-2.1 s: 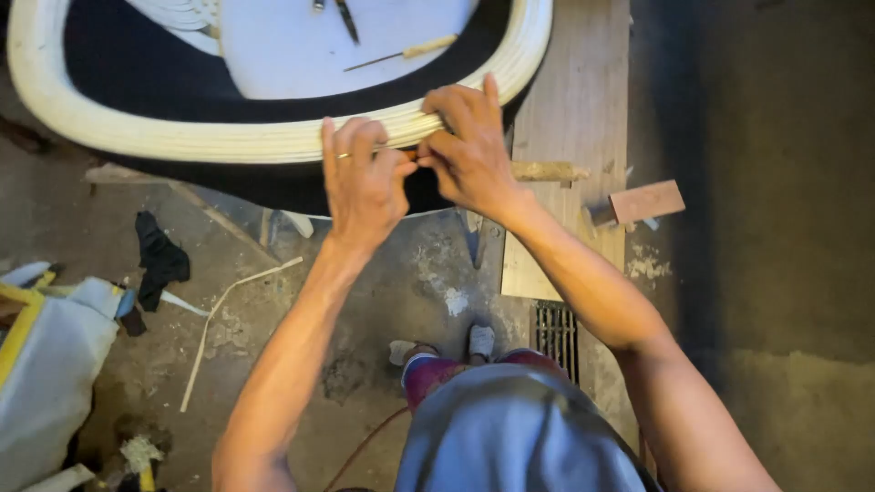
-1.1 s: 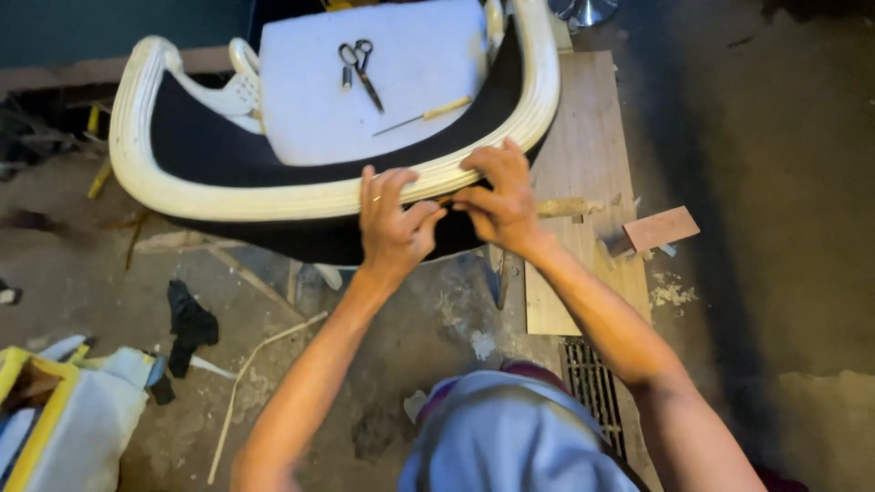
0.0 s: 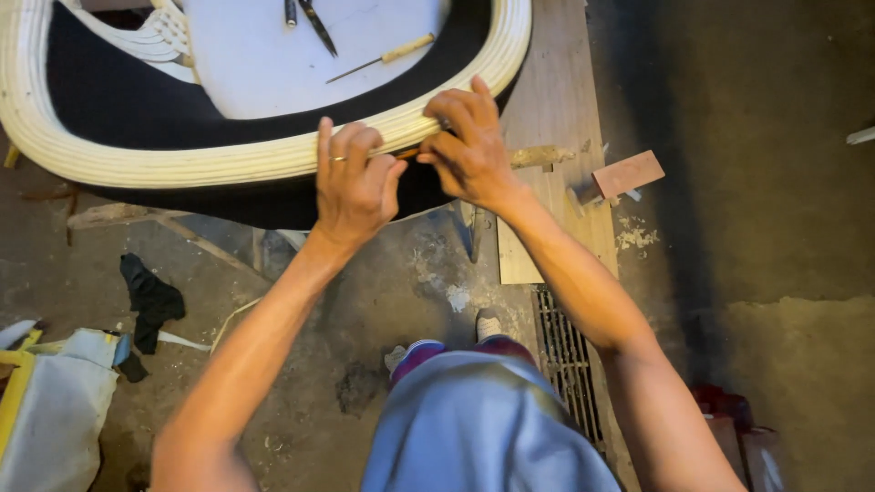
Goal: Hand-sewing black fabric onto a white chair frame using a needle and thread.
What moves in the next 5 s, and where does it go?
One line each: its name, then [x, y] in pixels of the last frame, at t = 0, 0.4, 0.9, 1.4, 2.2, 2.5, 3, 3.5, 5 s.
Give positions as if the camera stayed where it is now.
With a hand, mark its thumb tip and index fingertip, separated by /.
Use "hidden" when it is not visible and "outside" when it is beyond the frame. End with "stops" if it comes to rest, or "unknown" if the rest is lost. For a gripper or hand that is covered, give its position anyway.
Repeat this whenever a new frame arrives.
curved sewing needle: [414, 153] [456, 147] [485, 143] [490, 144] [452, 132] [448, 132] [454, 134] [448, 137] hidden
left hand: [403, 158]/[386, 168] [421, 155]/[394, 163] [415, 163]/[387, 166] [430, 157]/[400, 158] [425, 148]/[396, 163] [424, 149]/[396, 164] [430, 151]/[401, 164] [428, 150]/[401, 162] [426, 150]/[418, 124]
right hand: [420, 155]/[432, 148] [471, 125]/[473, 118] [491, 121]/[493, 125] [503, 149]/[501, 153] [460, 135]/[466, 136] [457, 134]/[463, 134] [461, 136]/[465, 144] [456, 136]/[460, 141] [451, 257]/[441, 271]

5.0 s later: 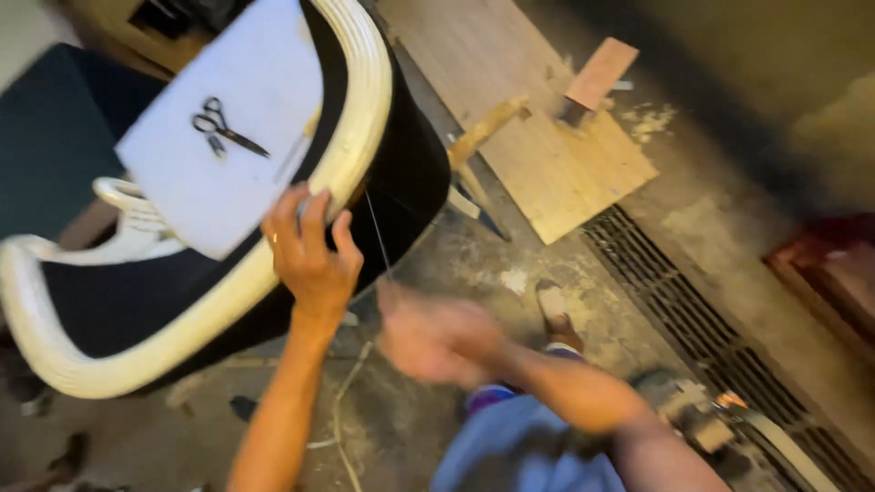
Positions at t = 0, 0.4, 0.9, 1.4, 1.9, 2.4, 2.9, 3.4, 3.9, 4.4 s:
curved sewing needle: hidden hidden hidden hidden [435, 205] [366, 184] stops
thin dark sewing thread: [377, 232] [415, 188] [451, 237] [405, 220] [374, 197] hidden hidden hidden hidden hidden
left hand: [346, 212]/[327, 193] [449, 306]/[428, 315] [480, 357]/[477, 373] [386, 220]/[360, 241] [388, 278]/[375, 263] [352, 197]/[310, 169] stops
right hand: [443, 280]/[444, 296] [836, 439]/[844, 428] [739, 479]/[725, 471] unknown

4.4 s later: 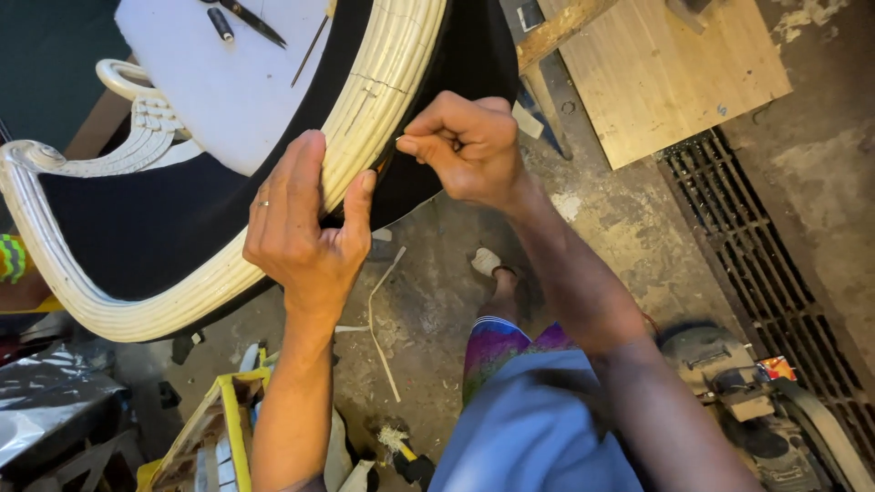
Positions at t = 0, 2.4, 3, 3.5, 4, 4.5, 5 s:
curved sewing needle: [399, 138] hidden hidden hidden hidden [425, 147] [395, 145]
thin dark sewing thread: hidden hidden hidden hidden [528, 290] [409, 161] [402, 189]
right hand: [393, 134]/[402, 140] [509, 341]/[540, 291] [546, 384]/[508, 310] outside [804, 320]/[816, 326] [440, 140]/[445, 131] [407, 143]/[419, 145]

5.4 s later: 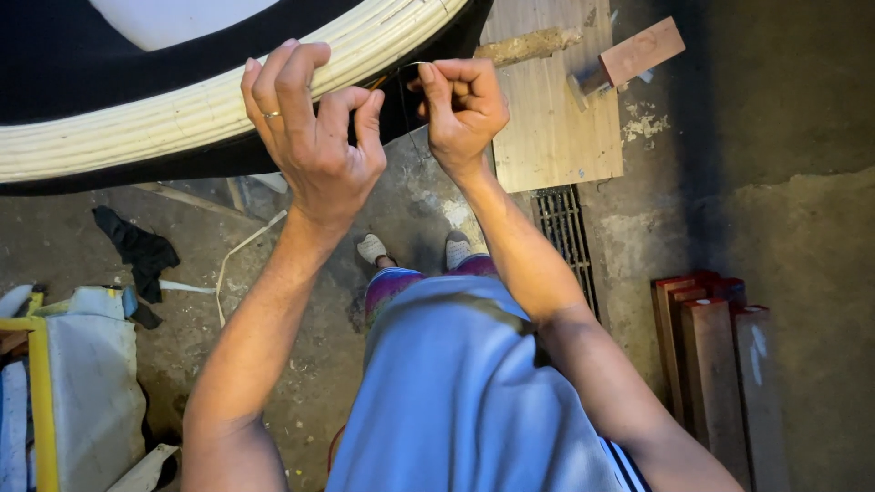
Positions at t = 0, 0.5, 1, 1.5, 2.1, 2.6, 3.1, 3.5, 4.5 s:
curved sewing needle: [413, 64] [410, 65] [405, 73] [393, 92] hidden hidden hidden hidden [402, 65]
thin dark sewing thread: [406, 109] [403, 111] [408, 123] [411, 128] [414, 132] [424, 211] [534, 190] [345, 92] hidden
left hand: [374, 84]/[360, 101] [372, 82]/[361, 100] [375, 82]/[361, 103] [322, 105]/[319, 101] [351, 189]/[358, 162] [399, 361]/[374, 366] [431, 185]/[488, 128] [318, 180]/[281, 204] [327, 163]/[340, 172]
right hand: [428, 67]/[435, 74] [422, 64]/[429, 67] [414, 71]/[419, 70] [417, 69]/[430, 61] [420, 319]/[429, 331] [592, 334]/[597, 324] outside [663, 349]/[669, 354] [420, 72]/[424, 80]

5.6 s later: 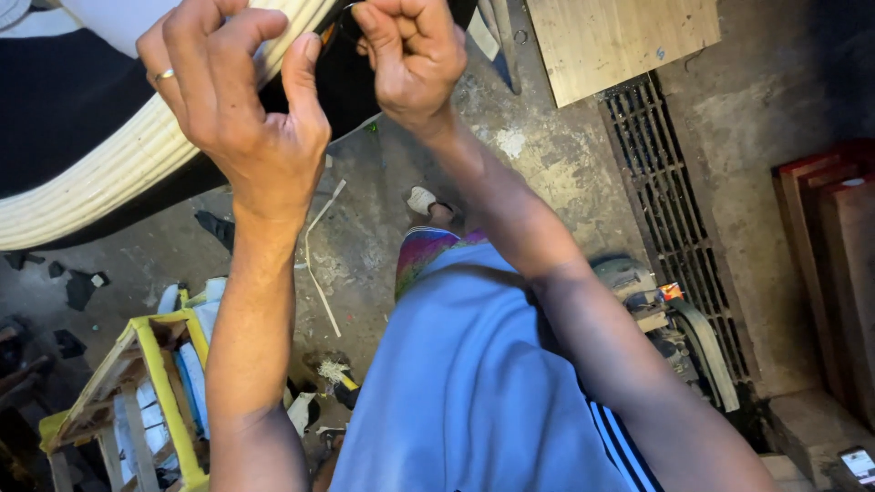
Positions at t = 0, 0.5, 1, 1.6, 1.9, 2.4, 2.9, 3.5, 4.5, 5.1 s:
curved sewing needle: [350, 5] hidden hidden [314, 55] [349, 17] hidden hidden hidden [442, 65] [357, 21]
thin dark sewing thread: hidden hidden hidden hidden hidden hidden outside hidden hidden [363, 83]
left hand: [301, 37]/[272, 26] [290, 46]/[273, 30] [296, 33]/[275, 27] [183, 165]/[198, 121] [198, 267]/[224, 237] [257, 272]/[271, 261] [417, 175]/[390, 166] [322, 408]/[346, 401] [375, 184]/[382, 187] [309, 70]/[321, 76]
right hand: [365, 8]/[372, 18] [359, 5]/[391, 48] [341, 3]/[399, 41] [354, 16]/[349, 12] [334, 60]/[353, 26] [310, 177]/[321, 109] [648, 470]/[659, 461] [661, 395]/[679, 385] [453, 54]/[460, 43] [372, 17]/[386, 20]

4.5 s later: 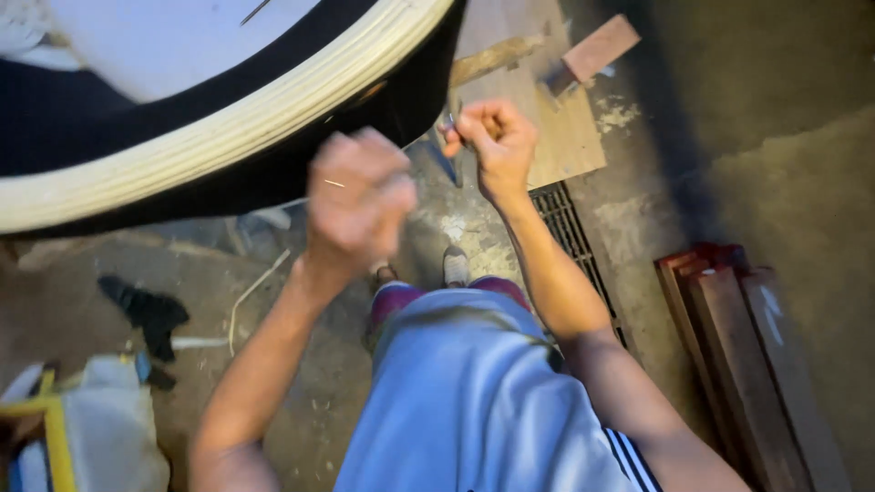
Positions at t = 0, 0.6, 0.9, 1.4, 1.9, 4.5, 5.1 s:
curved sewing needle: [450, 120] [403, 77] [402, 77] [401, 72] [395, 78] hidden [444, 133]
thin dark sewing thread: hidden [396, 121] [400, 124] [399, 110] [402, 112] [451, 201] [359, 102]
left hand: [411, 182]/[412, 189] [359, 104]/[368, 109] [364, 102]/[355, 116] [363, 102]/[355, 118] [363, 100]/[355, 113] [423, 176]/[417, 161] [369, 175]/[359, 185]
right hand: [457, 115]/[462, 109] [412, 77]/[420, 81] stops

